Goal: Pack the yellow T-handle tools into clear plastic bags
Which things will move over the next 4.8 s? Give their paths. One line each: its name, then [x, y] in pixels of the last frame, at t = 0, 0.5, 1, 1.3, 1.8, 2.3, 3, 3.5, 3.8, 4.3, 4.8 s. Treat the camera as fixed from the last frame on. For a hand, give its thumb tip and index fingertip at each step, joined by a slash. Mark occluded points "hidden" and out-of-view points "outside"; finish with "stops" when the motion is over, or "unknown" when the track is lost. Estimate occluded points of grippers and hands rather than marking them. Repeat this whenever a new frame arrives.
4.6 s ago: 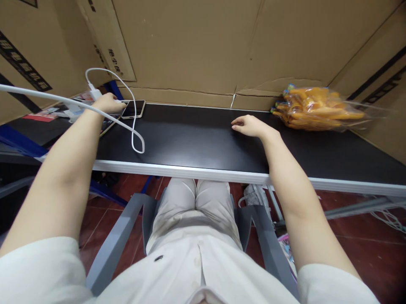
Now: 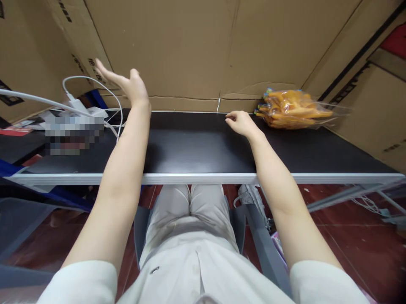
clear plastic bag with colorful header: [298, 102] [298, 102] [298, 103] [298, 102] [307, 97] [291, 88] [253, 88] [204, 109] [195, 110] [199, 115] [201, 107]
bunch of yellow T-handle tools: [292, 101] [292, 101] [295, 103] [294, 102] [299, 100] [279, 91] [242, 93] [201, 111] [194, 111] [199, 118] [201, 112]
left hand: [135, 87]/[98, 57] [148, 105]/[135, 94] [152, 116]/[153, 110] [154, 117]/[156, 112] [154, 117]/[156, 110] [164, 116]/[164, 107] unknown
right hand: [227, 119]/[223, 118] [291, 101]/[281, 100] [300, 105]/[290, 108] [290, 109]/[291, 109] [295, 89]/[288, 95] [288, 82]/[278, 91] [267, 73]/[265, 87] [225, 90]/[223, 100] [219, 98]/[213, 102] [201, 112]/[200, 114] [209, 99]/[210, 105]

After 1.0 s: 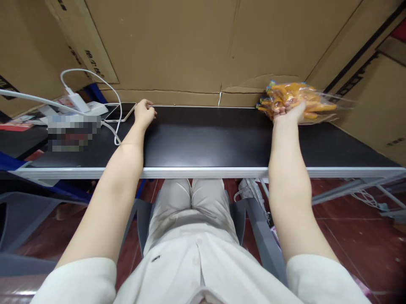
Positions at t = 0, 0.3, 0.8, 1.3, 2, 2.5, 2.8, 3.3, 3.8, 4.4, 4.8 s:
clear plastic bag with colorful header: [301, 96] [301, 95] [311, 90] [295, 80] [255, 81] [205, 103] [196, 105] [199, 109] [202, 102] [209, 94] [212, 90]
bunch of yellow T-handle tools: [298, 96] [297, 95] [302, 93] [282, 84] [244, 85] [202, 105] [195, 106] [200, 112] [202, 106] [203, 100] [205, 101]
left hand: [152, 111]/[153, 105] [154, 112]/[157, 107] [154, 112]/[156, 104] [164, 111]/[164, 102] unknown
right hand: [304, 98]/[293, 102] [293, 103]/[294, 102] [299, 81]/[291, 88] [292, 74]/[281, 84] [270, 64]/[267, 79] [226, 83]/[225, 94] [220, 91]/[214, 96] [202, 106]/[201, 109] [210, 93]/[211, 99] [223, 104]/[225, 95] unknown

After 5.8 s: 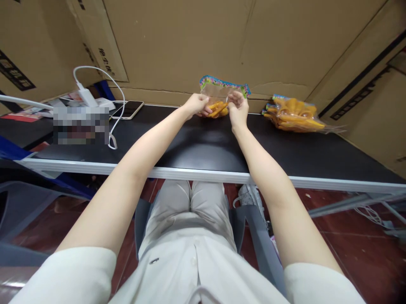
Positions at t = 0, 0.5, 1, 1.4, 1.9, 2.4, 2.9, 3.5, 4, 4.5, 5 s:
clear plastic bag with colorful header: [221, 95] [226, 77] [207, 91] [216, 96] [207, 102] [205, 100] [207, 85] [218, 65] [144, 80] [145, 85] [140, 92]
left hand: [213, 100]/[212, 101] [196, 77]/[210, 65] [191, 85]/[190, 89] [197, 87]/[188, 101] [189, 79]/[183, 97] [181, 76]/[177, 91] [190, 85]/[184, 76] [203, 102]/[214, 90] [152, 114]/[152, 100] [158, 115]/[151, 103] [156, 114]/[151, 110]
right hand: [225, 99]/[226, 91] [249, 78]/[236, 68] [220, 89]/[223, 96] [234, 86]/[228, 99] [227, 86]/[223, 101] [225, 87]/[222, 101] [220, 88]/[224, 105] [229, 84]/[226, 89] [219, 93]/[223, 99] [217, 100]/[221, 102] [217, 104]/[218, 103]

